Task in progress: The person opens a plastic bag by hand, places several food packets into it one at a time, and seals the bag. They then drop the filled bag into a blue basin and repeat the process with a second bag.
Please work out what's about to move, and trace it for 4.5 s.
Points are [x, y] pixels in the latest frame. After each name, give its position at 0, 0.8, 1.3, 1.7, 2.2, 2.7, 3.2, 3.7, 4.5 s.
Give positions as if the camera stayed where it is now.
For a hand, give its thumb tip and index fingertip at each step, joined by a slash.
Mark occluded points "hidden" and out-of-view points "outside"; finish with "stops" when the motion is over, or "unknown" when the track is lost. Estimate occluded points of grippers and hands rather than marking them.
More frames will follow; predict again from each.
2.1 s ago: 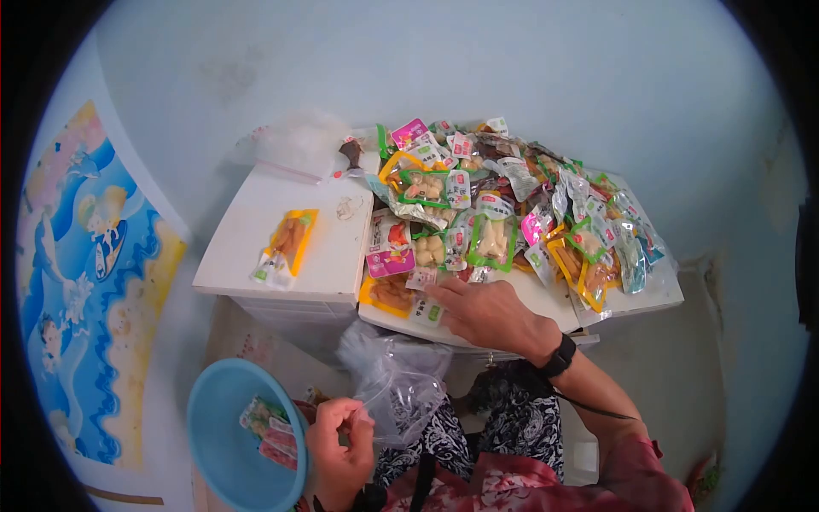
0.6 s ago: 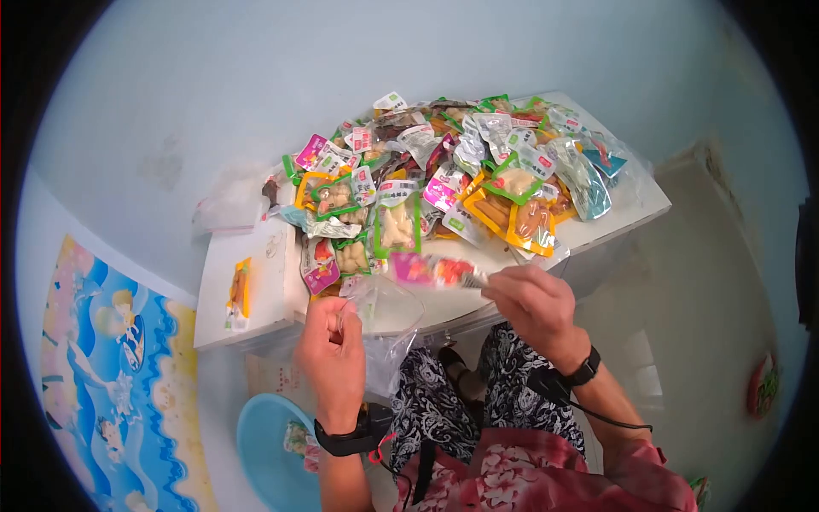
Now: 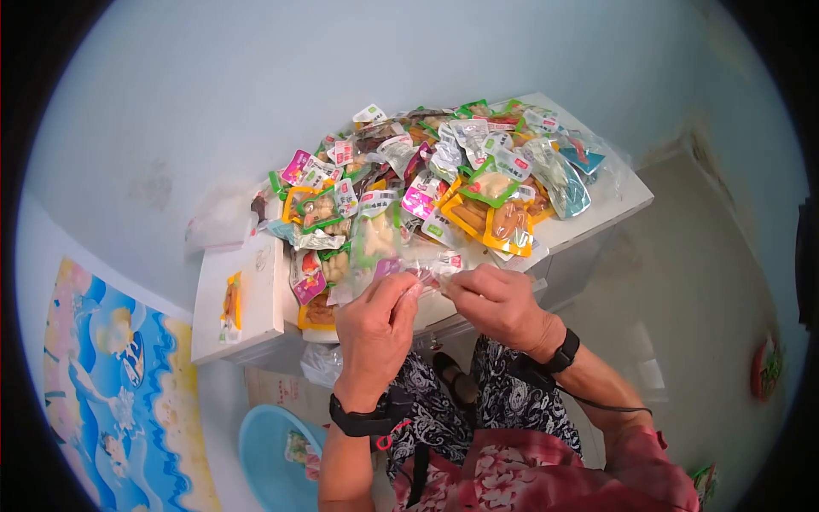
clear plastic zip bag: [390, 262] [357, 286] [344, 300] [359, 300] [361, 297] [374, 294] [345, 296] [345, 296] [387, 288]
pink and white food packet: [416, 270] [373, 300] [367, 309] [379, 310] [392, 298] [513, 259] [420, 424] [442, 332] [466, 299]
left hand: [411, 290]/[412, 281] [409, 292]/[403, 282] [415, 297]/[410, 292] [354, 326]/[333, 314] [344, 322]/[324, 304] [343, 314]/[317, 294] [408, 379]/[412, 328] [422, 329]/[394, 299] [438, 309]/[436, 294]
right hand: [462, 314]/[458, 304] [432, 308]/[425, 301] [419, 322]/[415, 314] [427, 309]/[416, 303] [441, 289]/[430, 283] [557, 247]/[554, 240] [438, 354]/[428, 355] [475, 341]/[465, 327] [472, 292]/[460, 281]

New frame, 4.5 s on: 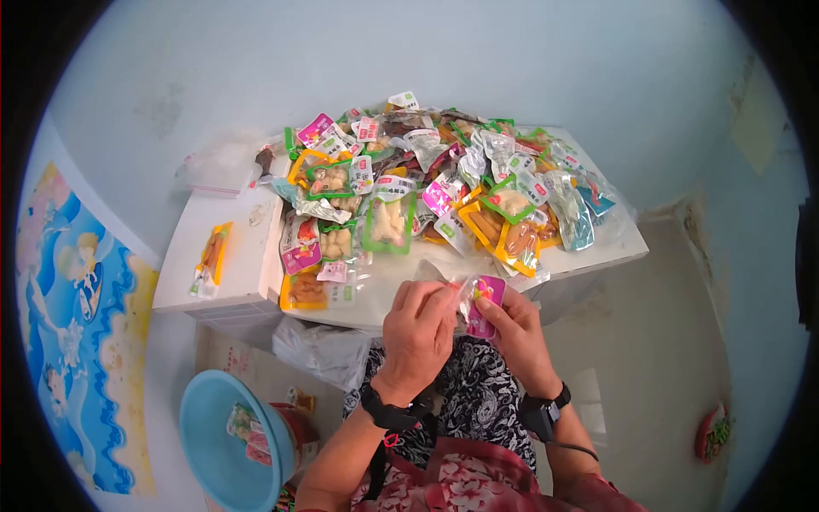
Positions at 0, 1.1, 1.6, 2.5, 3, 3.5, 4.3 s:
clear plastic zip bag: [416, 275] [423, 300] [421, 314] [418, 291] [434, 287] [439, 290] [442, 286]
pink and white food packet: [471, 305] [420, 294] [417, 295] [415, 271] stops
pink and white food packet: [299, 243] [299, 243] [299, 243] [299, 234] [302, 232] [267, 231] [550, 309]
left hand: [448, 308]/[452, 293] [406, 338]/[389, 298] [424, 375]/[423, 375] [320, 268]/[309, 249] [310, 257]/[304, 252] [245, 229]/[239, 228] [474, 349]/[464, 338]
right hand: [482, 298]/[470, 286] [446, 313]/[438, 285] [439, 319]/[433, 295] [486, 308]/[478, 299] [487, 323]/[479, 320] [485, 343]/[477, 338] [563, 323]/[572, 308]

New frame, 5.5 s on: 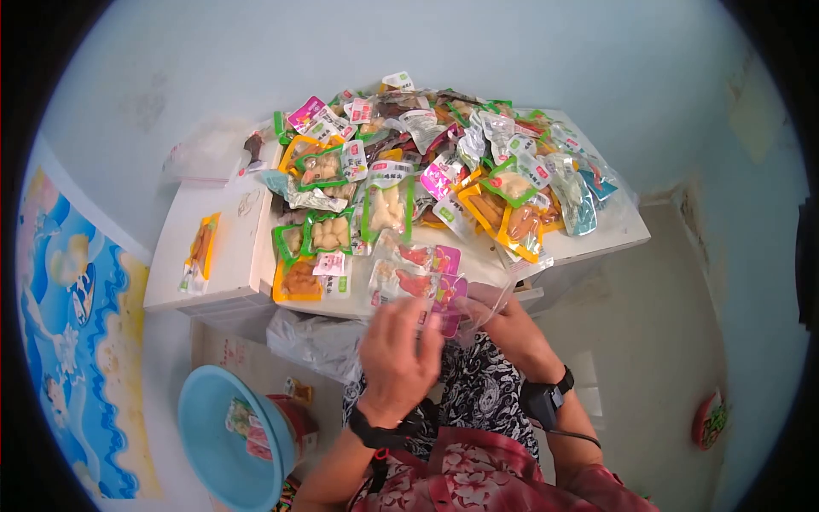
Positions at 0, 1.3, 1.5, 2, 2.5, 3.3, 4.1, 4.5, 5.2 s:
clear plastic zip bag: [435, 288] [428, 280] [424, 274] [421, 275] [430, 275] stops
pink and white food packet: [499, 133] [499, 133] [499, 133] [499, 133] [499, 133] [499, 133] [500, 129] [516, 91] [462, 339]
left hand: [430, 318]/[421, 297] [390, 319]/[361, 282] [396, 316]/[369, 278] [391, 319]/[363, 281] [374, 313]/[362, 284] [451, 153]/[445, 143] [493, 144]/[489, 132] [484, 105]/[483, 91] [409, 360]/[418, 355]
right hand: [460, 302]/[449, 303] [448, 280]/[460, 280] [454, 271]/[463, 270] [453, 278]/[456, 272] [501, 287]/[502, 273] [547, 330]/[551, 318] [576, 355]/[579, 344] [566, 329]/[567, 317] [495, 349]/[488, 329]

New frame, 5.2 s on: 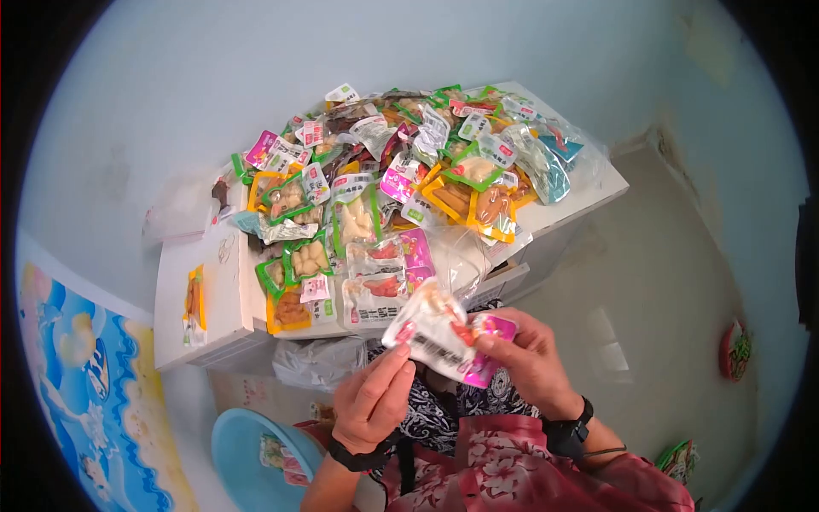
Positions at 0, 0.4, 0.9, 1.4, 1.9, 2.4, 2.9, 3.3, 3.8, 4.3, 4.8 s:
pink and white food packet: [381, 297] [381, 297] [373, 301] [376, 318] [372, 307] [417, 311] stops
pink and white food packet: [448, 335] [554, 284] [484, 293] [393, 272] [389, 269] [394, 265] stops
left hand: [401, 366]/[406, 361] [449, 308]/[430, 283] [456, 283]/[460, 274] [464, 306]/[472, 283] [427, 313]/[416, 300] [413, 313]/[401, 290] [410, 312]/[398, 292] [408, 307]/[399, 292] [408, 319]/[400, 302] [405, 321]/[395, 303] [403, 310]/[387, 292]
right hand: [483, 339]/[473, 319] [574, 294]/[570, 281] [496, 281]/[491, 275] [420, 266]/[412, 257] [429, 258]/[431, 233] [453, 273]/[448, 253] [508, 280]/[504, 271] [553, 194]/[562, 171] [532, 197]/[551, 165] [548, 190]/[561, 169] [511, 128]/[510, 116]

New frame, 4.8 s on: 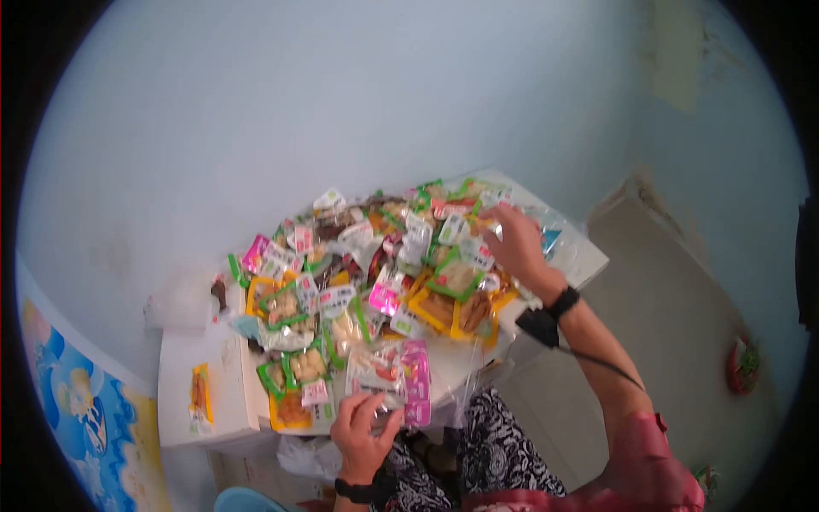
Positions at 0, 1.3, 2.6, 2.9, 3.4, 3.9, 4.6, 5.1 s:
pink and white food packet: [266, 256] [266, 256] [353, 269] [448, 308] [456, 314] [455, 357] [513, 354] [448, 372]
left hand: [397, 412]/[381, 398] [393, 414]/[375, 399] [393, 418]/[378, 403] [394, 421]/[377, 401] [400, 423]/[378, 401] [406, 404]/[386, 396] [406, 389]/[386, 389] [390, 400]/[382, 389]
right hand: [488, 233]/[486, 221] [307, 273]/[303, 266] [381, 250]/[383, 258] [479, 297]/[481, 300] [489, 305]/[490, 295] [481, 338]/[477, 332] [548, 357]/[547, 354] [482, 380]/[483, 373]

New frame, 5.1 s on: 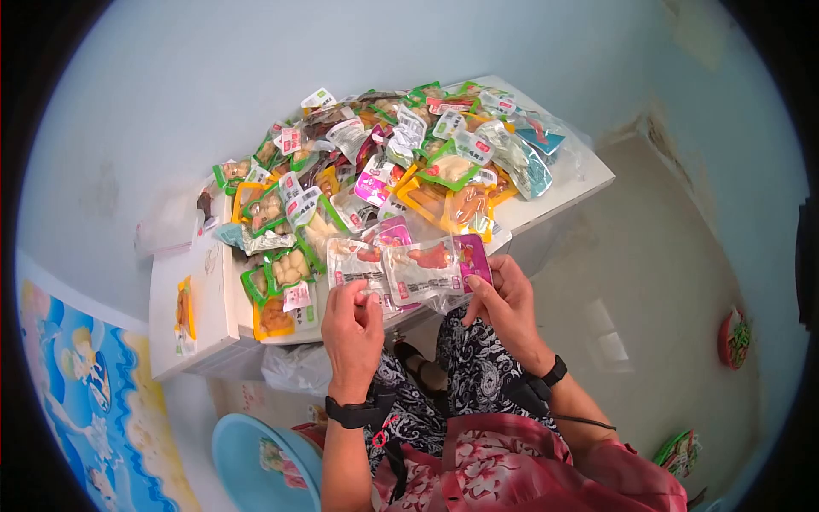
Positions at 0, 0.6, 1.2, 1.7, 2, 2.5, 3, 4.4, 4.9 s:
clear plastic zip bag: [390, 266] [384, 270] [386, 274] [377, 275] [372, 276] [366, 279] [367, 272] [375, 272] [379, 274]
pink and white food packet: hidden [379, 238] [374, 243] [370, 249] [368, 252] [363, 259] [365, 253] stops
pink and white food packet: [436, 268] [410, 279] [385, 287] [376, 288] [372, 290] [353, 300] [376, 286] [362, 290] [375, 290]
pink food packet with silver back: [347, 137] [347, 137] [347, 137] [347, 137] [347, 137] [347, 137] [347, 137] [332, 117] [473, 205]
left hand: [374, 298]/[364, 285] [331, 300]/[311, 283] [335, 307]/[334, 293] [371, 307]/[334, 286] [413, 303]/[407, 293] [414, 293]/[412, 286] [389, 318]/[367, 277] [387, 315]/[373, 287] [382, 316]/[365, 285]
right hand: [474, 277]/[476, 272] [441, 291]/[436, 278] [420, 284]/[425, 288] [411, 293]/[419, 298] [418, 297]/[419, 296] [406, 312]/[417, 305] [395, 303]/[397, 283] [356, 118]/[358, 112] [511, 202]/[528, 202]

